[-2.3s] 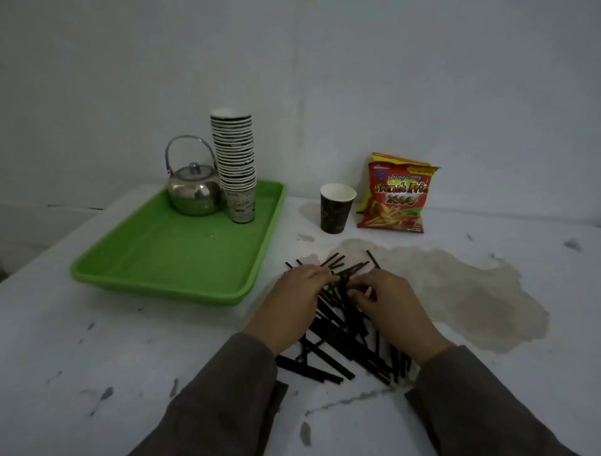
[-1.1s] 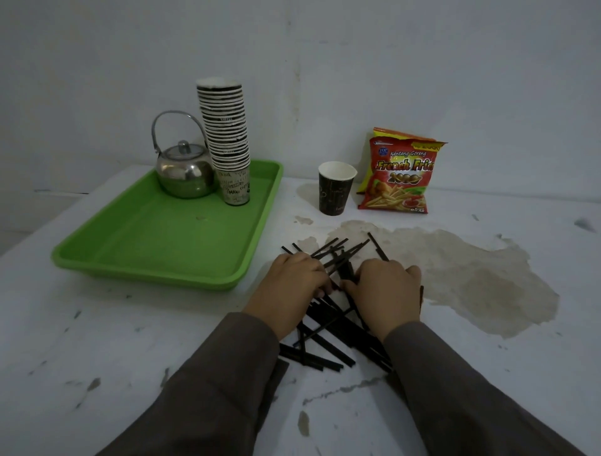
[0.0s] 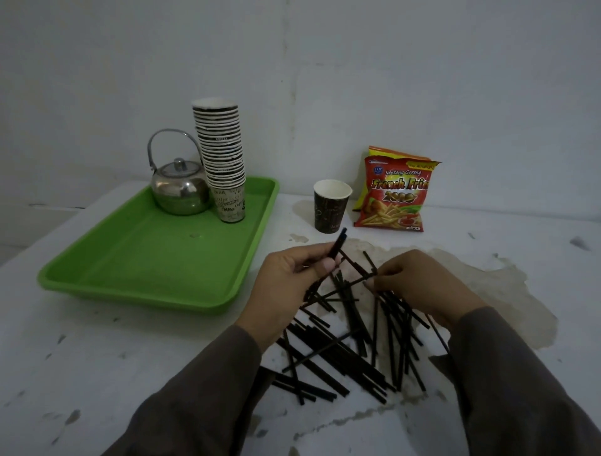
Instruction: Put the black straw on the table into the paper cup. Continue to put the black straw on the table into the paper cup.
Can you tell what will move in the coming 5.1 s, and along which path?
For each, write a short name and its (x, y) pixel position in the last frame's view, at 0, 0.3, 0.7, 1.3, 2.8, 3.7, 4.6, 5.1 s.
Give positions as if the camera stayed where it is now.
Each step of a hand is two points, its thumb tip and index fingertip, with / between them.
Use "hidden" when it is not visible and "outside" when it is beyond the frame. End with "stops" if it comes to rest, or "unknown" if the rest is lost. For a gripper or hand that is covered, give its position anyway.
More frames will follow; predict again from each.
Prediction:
bunch of black straws: (327, 262) (327, 248) (326, 197) (331, 172) hidden hidden hidden hidden
bunch of black straws: (371, 280) (374, 258) (370, 195) (340, 173) hidden hidden hidden hidden
bunch of black straws: hidden hidden hidden hidden hidden hidden (335, 330) (312, 308)
bunch of black straws: hidden hidden hidden hidden hidden (382, 311) (387, 308) (385, 333)
left hand: (333, 263)/(342, 241) (333, 241)/(339, 220) (330, 189)/(331, 174) (334, 168)/(332, 161) (329, 323)/(339, 316) (343, 341)/(337, 332) (332, 321)/(338, 321) (312, 306)/(321, 304)
right hand: (364, 278)/(367, 287) (370, 250)/(366, 253) (367, 189)/(364, 196) (337, 173)/(338, 174) (349, 328)/(344, 321) (394, 324)/(366, 300) (387, 329)/(362, 312) (378, 329)/(367, 323)

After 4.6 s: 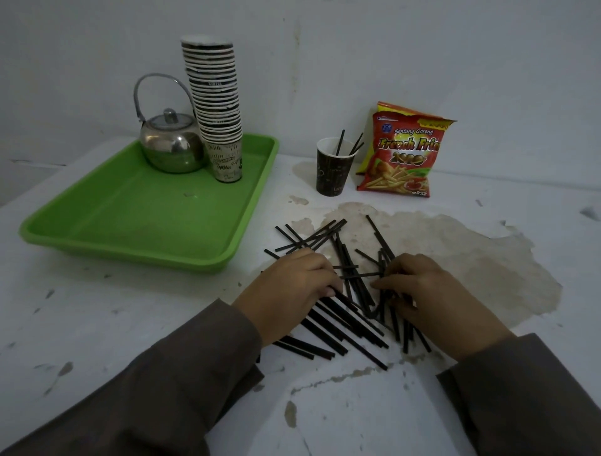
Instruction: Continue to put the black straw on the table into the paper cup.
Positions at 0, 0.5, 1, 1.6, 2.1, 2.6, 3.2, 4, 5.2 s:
bunch of black straws: (334, 292) (311, 270) (315, 198) (334, 87) (337, 140) hidden hidden hidden hidden
bunch of black straws: (389, 273) (385, 297) (393, 197) (359, 104) (351, 127) hidden hidden hidden hidden
bunch of black straws: hidden hidden hidden hidden hidden hidden (310, 320) (326, 320) (332, 91)
bunch of black straws: hidden hidden hidden hidden hidden hidden (339, 310) (346, 312) (357, 105)
left hand: (332, 283)/(338, 284) (312, 269)/(321, 267) (316, 210)/(323, 187) (336, 92)/(337, 84) (332, 142)/(330, 128) (326, 186)/(334, 171) (319, 319)/(332, 301) (319, 312)/(333, 311) (335, 95)/(336, 87)
right hand: (388, 293)/(363, 276) (379, 293)/(367, 288) (379, 189)/(377, 188) (352, 93)/(352, 95) (338, 127)/(349, 114) (372, 156)/(370, 149) (332, 307)/(328, 289) (345, 296)/(344, 298) (351, 102)/(353, 109)

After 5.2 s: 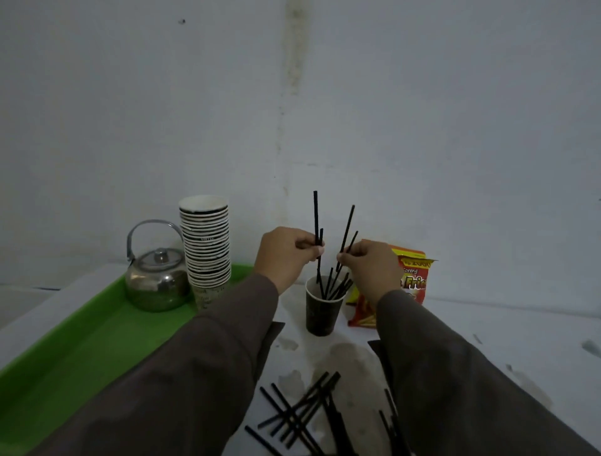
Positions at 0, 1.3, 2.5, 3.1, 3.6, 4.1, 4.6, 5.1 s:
bunch of black straws: hidden outside outside outside outside outside (303, 324) (316, 249)
bunch of black straws: hidden hidden outside outside outside outside (366, 334) (354, 253)
left hand: (321, 249)/(322, 241) (308, 374)/(317, 359) outside outside outside outside (311, 328)/(313, 304) (321, 247)/(322, 234)
right hand: (336, 251)/(339, 255) (343, 365)/(336, 353) outside outside outside outside (361, 335)/(353, 328) (351, 251)/(348, 245)

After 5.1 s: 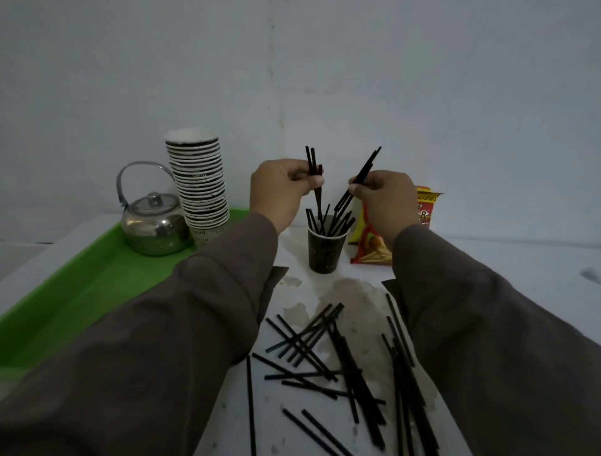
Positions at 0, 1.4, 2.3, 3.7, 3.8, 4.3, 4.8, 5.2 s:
bunch of black straws: (251, 404) (251, 404) (262, 413) (314, 374) (313, 375) (309, 372) (311, 210) (317, 174)
bunch of black straws: (321, 437) (321, 437) (330, 438) (387, 394) (386, 393) (399, 385) (364, 243) (355, 183)
left hand: (321, 179)/(322, 165) (296, 321)/(312, 311) (261, 411)/(272, 407) (317, 380)/(339, 364) (316, 379)/(338, 369) (314, 368)/(331, 363) (313, 214)/(310, 185) (323, 175)/(323, 164)
right hand: (353, 182)/(350, 177) (341, 326)/(330, 318) (325, 420)/(324, 412) (378, 385)/(378, 390) (378, 385)/(377, 390) (393, 369)/(378, 366) (363, 232)/(361, 238) (353, 174)/(353, 173)

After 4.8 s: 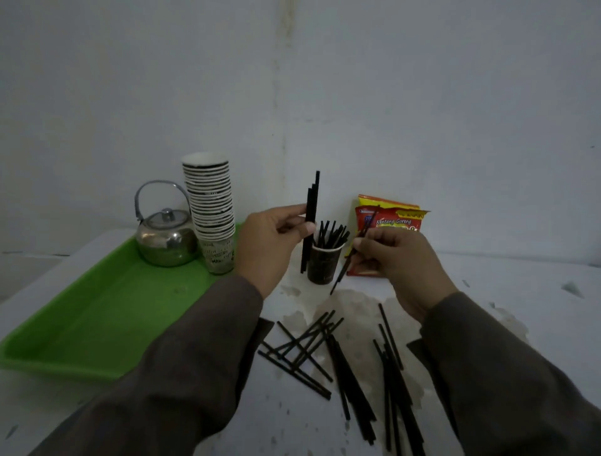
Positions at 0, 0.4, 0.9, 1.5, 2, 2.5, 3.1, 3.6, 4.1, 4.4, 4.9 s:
bunch of black straws: (310, 222) (316, 186) (321, 218) hidden hidden hidden hidden hidden hidden hidden hidden
bunch of black straws: (355, 249) (349, 197) (338, 217) hidden hidden hidden hidden hidden hidden hidden hidden
bunch of black straws: hidden hidden hidden hidden (351, 383) (351, 386) (359, 372) (342, 324) (313, 199) (319, 203) (324, 224)
bunch of black straws: hidden hidden hidden hidden (398, 387) (399, 385) (404, 379) (402, 329) (363, 190) (342, 196) (333, 228)
left hand: (312, 224)/(309, 199) (321, 191)/(321, 182) (322, 229)/(318, 218) (315, 235)/(316, 208) (346, 350)/(360, 343) (340, 381)/(370, 380) (353, 364)/(366, 362) (344, 328)/(345, 315) (315, 199)/(313, 190) (322, 204)/(320, 197) (322, 234)/(321, 228)
right hand: (355, 240)/(353, 245) (348, 190)/(348, 190) (334, 218)/(340, 192) (340, 219)/(339, 201) (401, 356)/(392, 350) (382, 374)/(390, 364) (394, 365)/(391, 374) (396, 327)/(396, 329) (358, 192)/(359, 192) (340, 196)/(343, 196) (327, 233)/(333, 231)

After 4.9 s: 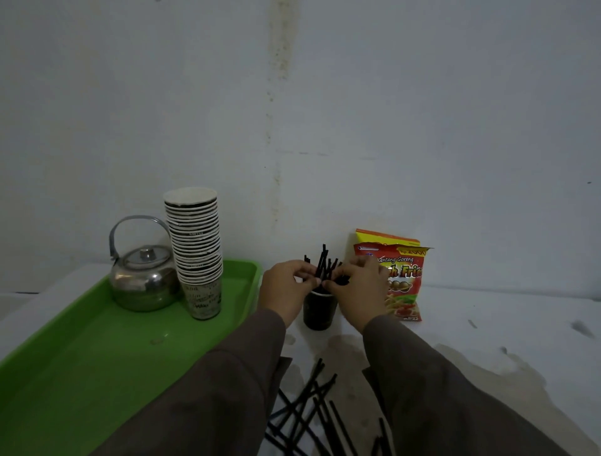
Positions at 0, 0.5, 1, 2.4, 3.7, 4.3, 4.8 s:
bunch of black straws: hidden hidden hidden (371, 407) (317, 252) (315, 268) (318, 270)
bunch of black straws: hidden hidden (412, 423) (416, 405) (353, 233) (327, 264) (329, 276)
left hand: (318, 280)/(317, 272) (310, 278)/(306, 257) (376, 405)/(391, 402) (378, 383)/(385, 376) (318, 240)/(315, 233) (317, 264)/(315, 259) (323, 264)/(320, 268)
right hand: (325, 278)/(331, 275) (330, 268)/(336, 252) (426, 404)/(423, 408) (408, 385)/(400, 391) (351, 228)/(352, 220) (322, 270)/(328, 267) (328, 265)/(328, 263)

